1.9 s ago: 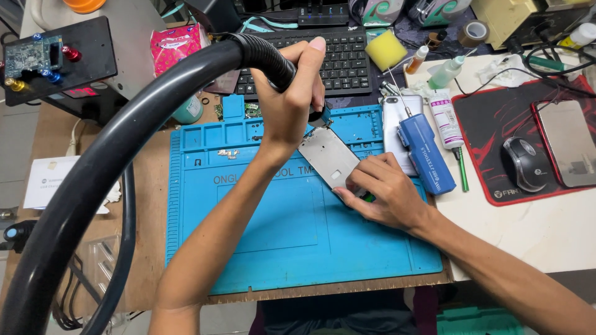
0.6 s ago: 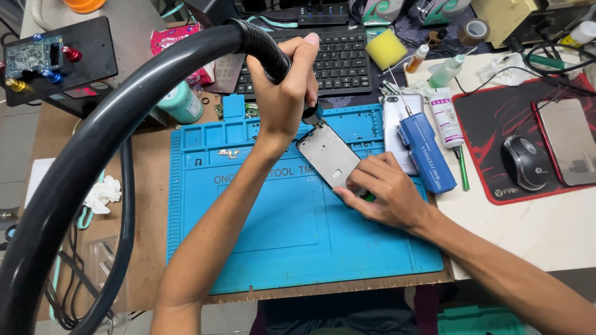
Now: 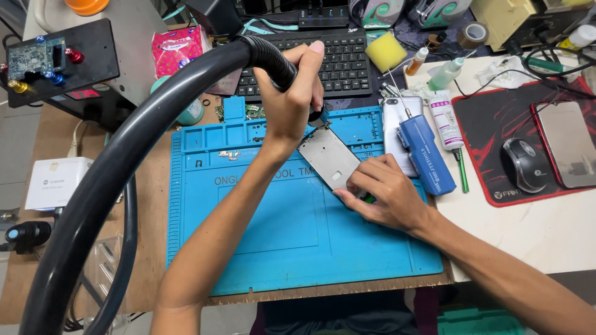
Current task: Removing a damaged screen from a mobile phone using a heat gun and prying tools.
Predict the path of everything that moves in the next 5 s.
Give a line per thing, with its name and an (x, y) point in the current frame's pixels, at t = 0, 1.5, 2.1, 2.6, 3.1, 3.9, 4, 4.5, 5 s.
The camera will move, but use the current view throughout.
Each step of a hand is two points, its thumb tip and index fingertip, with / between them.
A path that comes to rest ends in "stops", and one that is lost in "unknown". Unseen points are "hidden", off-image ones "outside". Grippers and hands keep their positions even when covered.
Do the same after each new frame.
black heat gun with hose: (292, 84) (307, 95) (300, 91) (299, 90) (294, 85) (298, 89) (299, 90) (282, 79) (264, 124)
left hand: (321, 47)/(308, 100) (338, 58)/(329, 111) (332, 54)/(320, 107) (331, 53)/(317, 104) (323, 48)/(310, 101) (329, 55)/(317, 103) (331, 55)/(317, 103) (311, 35)/(294, 96) (297, 92)/(288, 143)

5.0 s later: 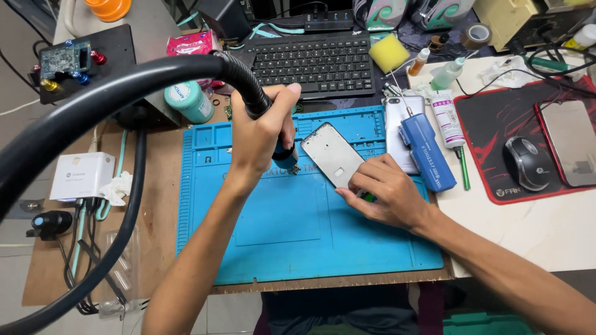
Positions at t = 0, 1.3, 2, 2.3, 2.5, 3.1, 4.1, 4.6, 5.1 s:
black heat gun with hose: (267, 119) (312, 81) (310, 84) (306, 81) (301, 77) (304, 80) (299, 78) (296, 76) (289, 82)
left hand: (298, 89)/(290, 137) (352, 60)/(324, 95) (350, 64)/(324, 98) (345, 61)/(320, 97) (340, 57)/(317, 93) (342, 60)/(319, 97) (336, 55)/(314, 93) (333, 54)/(312, 90) (323, 56)/(304, 94)

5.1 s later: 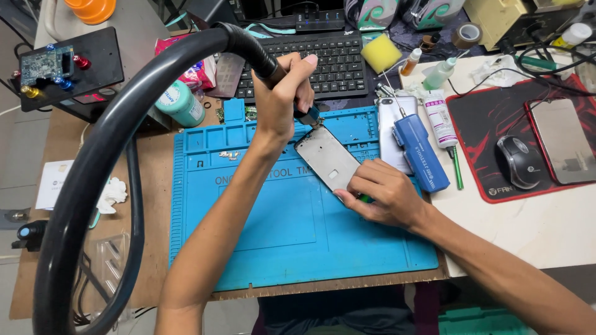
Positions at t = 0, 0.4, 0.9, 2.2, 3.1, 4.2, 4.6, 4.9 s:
black heat gun with hose: (282, 86) (253, 98) (256, 105) (277, 116) (271, 117) stops
left hand: (316, 59)/(298, 98) (274, 67)/(266, 106) (279, 75)/(275, 115) (302, 88)/(296, 124) (297, 89)/(293, 128) stops

